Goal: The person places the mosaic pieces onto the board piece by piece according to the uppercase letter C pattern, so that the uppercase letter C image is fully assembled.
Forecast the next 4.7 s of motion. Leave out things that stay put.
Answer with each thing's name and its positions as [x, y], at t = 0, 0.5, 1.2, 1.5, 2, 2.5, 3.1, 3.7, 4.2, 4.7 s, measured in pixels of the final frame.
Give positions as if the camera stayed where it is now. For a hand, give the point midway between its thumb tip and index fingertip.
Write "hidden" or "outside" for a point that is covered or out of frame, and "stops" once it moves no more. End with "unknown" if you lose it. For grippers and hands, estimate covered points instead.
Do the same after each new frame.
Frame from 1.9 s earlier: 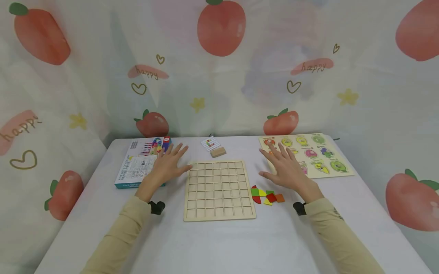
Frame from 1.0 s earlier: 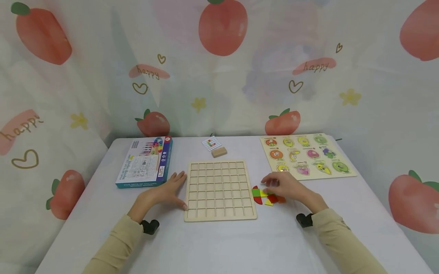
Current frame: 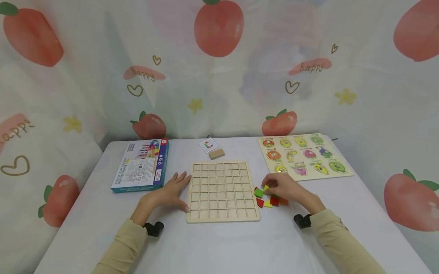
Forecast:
yellow trapezoid mosaic piece: [265, 189] [257, 178] [238, 171] [231, 170] [227, 171] stops
right hand: [271, 189] [262, 176] [244, 169] [237, 167] [233, 169] [234, 171] [234, 172] [243, 174] [258, 182] [264, 190]

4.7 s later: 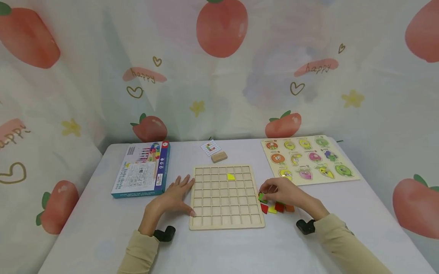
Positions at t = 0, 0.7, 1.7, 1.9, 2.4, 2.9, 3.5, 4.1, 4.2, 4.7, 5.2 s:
red square mosaic piece: [279, 207] [279, 207] [279, 207] [279, 207] [279, 206] [272, 196] [257, 187] [242, 177] [240, 176] [230, 176] [223, 175]
right hand: [269, 195] [269, 193] [272, 187] [278, 191] [283, 204] [277, 199] [264, 185] [250, 176] [248, 175] [240, 173] [232, 174]

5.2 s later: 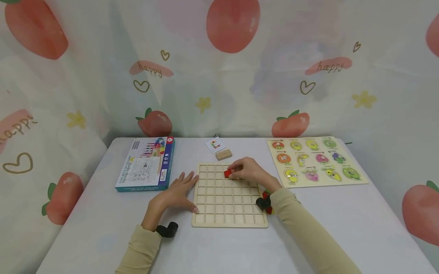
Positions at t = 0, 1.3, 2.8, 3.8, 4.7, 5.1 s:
yellow trapezoid mosaic piece: [276, 210] [276, 210] [276, 210] [275, 205] [252, 183] [242, 178]
right hand: [236, 173] [260, 179] [277, 196] [282, 204] [259, 182] [250, 176]

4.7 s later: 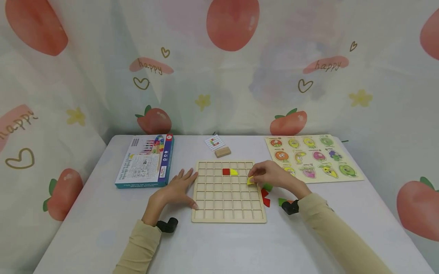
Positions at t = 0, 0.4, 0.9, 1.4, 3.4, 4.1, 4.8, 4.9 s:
yellow trapezoid mosaic piece: [250, 180] [241, 175] [228, 171] [220, 170] stops
right hand: [258, 179] [248, 173] [235, 168] [227, 167] [250, 172] [270, 179] [275, 185] [275, 185]

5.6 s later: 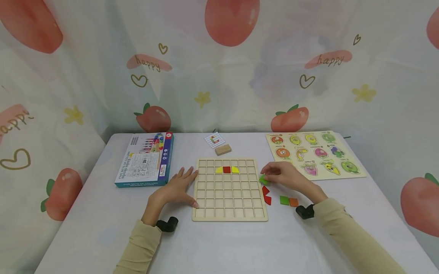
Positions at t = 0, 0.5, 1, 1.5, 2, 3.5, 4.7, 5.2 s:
green square mosaic piece: [264, 180] [248, 177] [238, 175] [229, 174] [220, 175] stops
right hand: [270, 176] [258, 175] [247, 174] [237, 174] [229, 175] [252, 182] [284, 195] [287, 199]

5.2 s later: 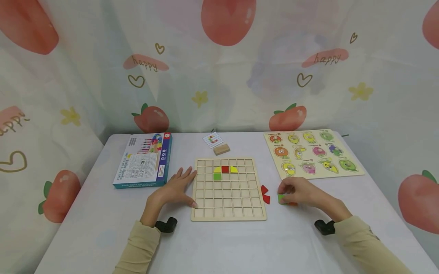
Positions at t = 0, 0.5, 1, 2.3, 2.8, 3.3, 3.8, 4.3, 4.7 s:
green square mosaic piece: [282, 198] [282, 198] [279, 196] [263, 188] [243, 183] [232, 182] [222, 183] [218, 184] [217, 184]
right hand: [285, 198] [286, 198] [284, 196] [267, 184] [251, 180] [240, 181] [230, 183] [226, 184] [230, 183]

